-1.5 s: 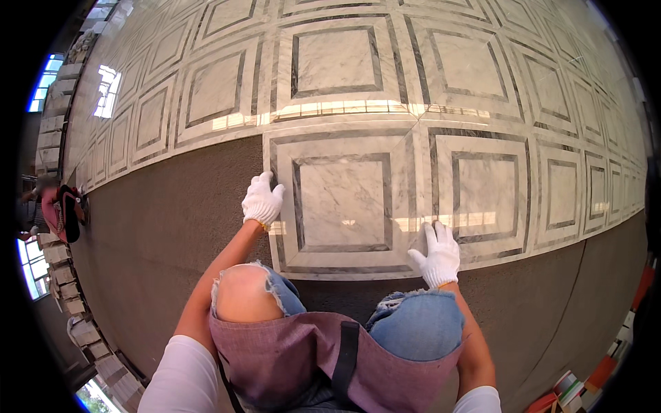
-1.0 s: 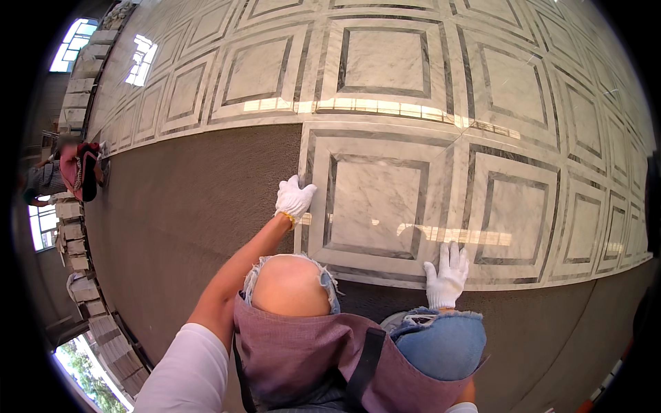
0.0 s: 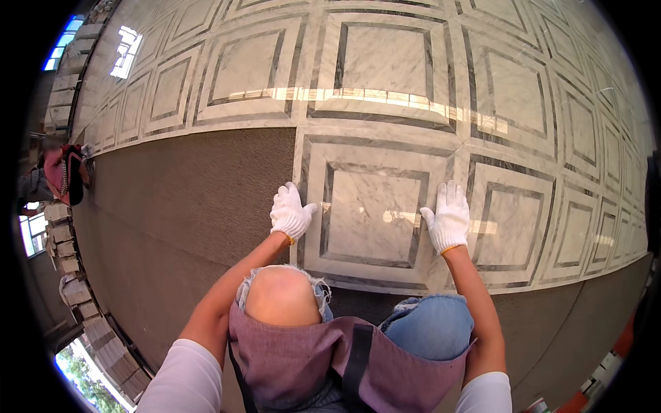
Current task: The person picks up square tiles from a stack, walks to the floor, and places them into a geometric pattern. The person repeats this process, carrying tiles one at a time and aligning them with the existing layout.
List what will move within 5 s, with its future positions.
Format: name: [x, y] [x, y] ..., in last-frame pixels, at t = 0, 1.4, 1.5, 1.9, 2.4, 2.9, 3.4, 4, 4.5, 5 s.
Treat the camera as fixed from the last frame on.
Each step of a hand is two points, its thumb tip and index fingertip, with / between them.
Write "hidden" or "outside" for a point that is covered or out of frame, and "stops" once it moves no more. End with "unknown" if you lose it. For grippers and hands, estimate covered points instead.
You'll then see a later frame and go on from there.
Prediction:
white marble tile with gray square borders: [373, 213] [384, 201] [386, 201] [382, 207] [379, 214] [374, 215] [374, 219] [371, 214] [369, 213] [338, 217]
left hand: [313, 207]/[290, 187] [300, 193]/[286, 176] [302, 193]/[286, 177] [303, 191]/[289, 182] [300, 198]/[291, 187] [299, 205]/[289, 193] [302, 206]/[290, 193] [305, 209]/[291, 192] [297, 213]/[286, 190] [196, 369]/[182, 330]
right hand: [426, 209]/[445, 185] [417, 271]/[411, 282] [418, 272]/[415, 281] [416, 280]/[415, 288] [422, 287]/[419, 292] [423, 291]/[418, 297] [429, 293]/[422, 298] [419, 290]/[412, 295] [412, 284]/[411, 295] [425, 408]/[420, 408]

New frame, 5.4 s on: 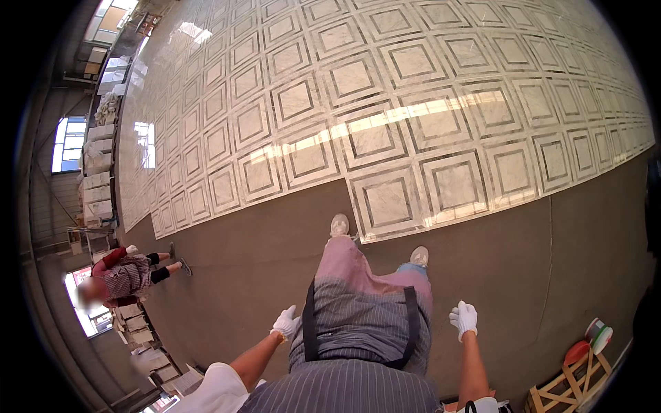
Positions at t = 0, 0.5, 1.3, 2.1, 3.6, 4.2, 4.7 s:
left hand: [301, 316]/[293, 306] [234, 214]/[233, 203] [222, 202]/[226, 192] [223, 195]/[227, 183] [241, 181]/[248, 168] [309, 120]/[318, 114] [338, 191]/[350, 185]
right hand: [462, 301]/[458, 305] [364, 290]/[365, 292] [310, 305]/[308, 302] [307, 308]/[305, 303] [311, 303]/[309, 298] [272, 300]/[274, 290] [254, 274]/[253, 265]

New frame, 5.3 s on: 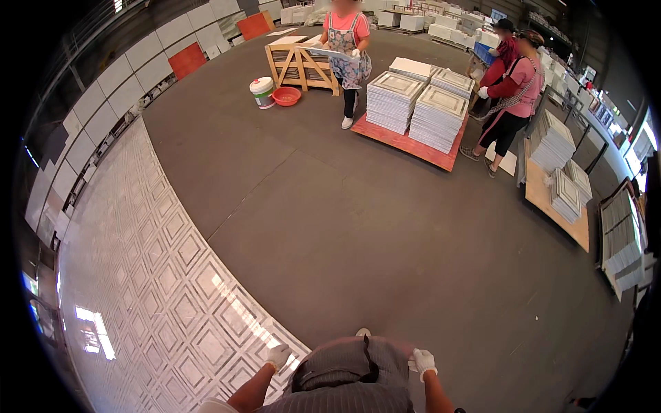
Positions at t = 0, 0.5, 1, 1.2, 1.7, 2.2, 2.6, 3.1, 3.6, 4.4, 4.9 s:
left hand: [292, 350]/[291, 349] [301, 300]/[300, 300] [348, 207]/[347, 210] [395, 183]/[395, 187] [370, 162]/[370, 166] [358, 168]/[355, 175] [355, 126]/[353, 131] [354, 108]/[353, 111] [355, 85]/[354, 89] [357, 100]/[354, 105] [368, 92]/[366, 96]
right hand: [417, 351]/[413, 353] [407, 281]/[403, 284] [453, 272]/[449, 276] [437, 275]/[437, 281] [468, 194]/[466, 195] [430, 144]/[428, 149] [459, 157]/[458, 161] [492, 168]/[489, 173] [418, 97]/[425, 98] [411, 102]/[416, 104] [411, 106]/[416, 113]

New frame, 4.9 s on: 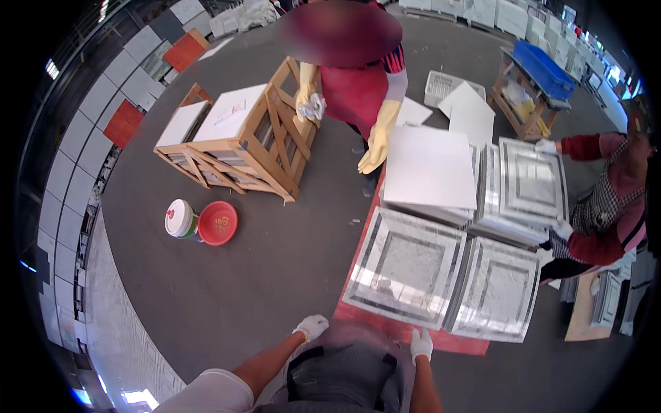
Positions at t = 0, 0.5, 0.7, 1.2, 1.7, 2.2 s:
left hand: [329, 322]/[328, 321] [337, 299]/[329, 286] [340, 288]/[327, 277] [338, 283]/[326, 283] [339, 283]/[324, 284] [337, 280]/[332, 288]
right hand: [417, 327]/[426, 323] [428, 315]/[442, 313] [430, 316]/[441, 315] [427, 315]/[438, 316] [424, 318]/[436, 320] [445, 311]/[444, 311]

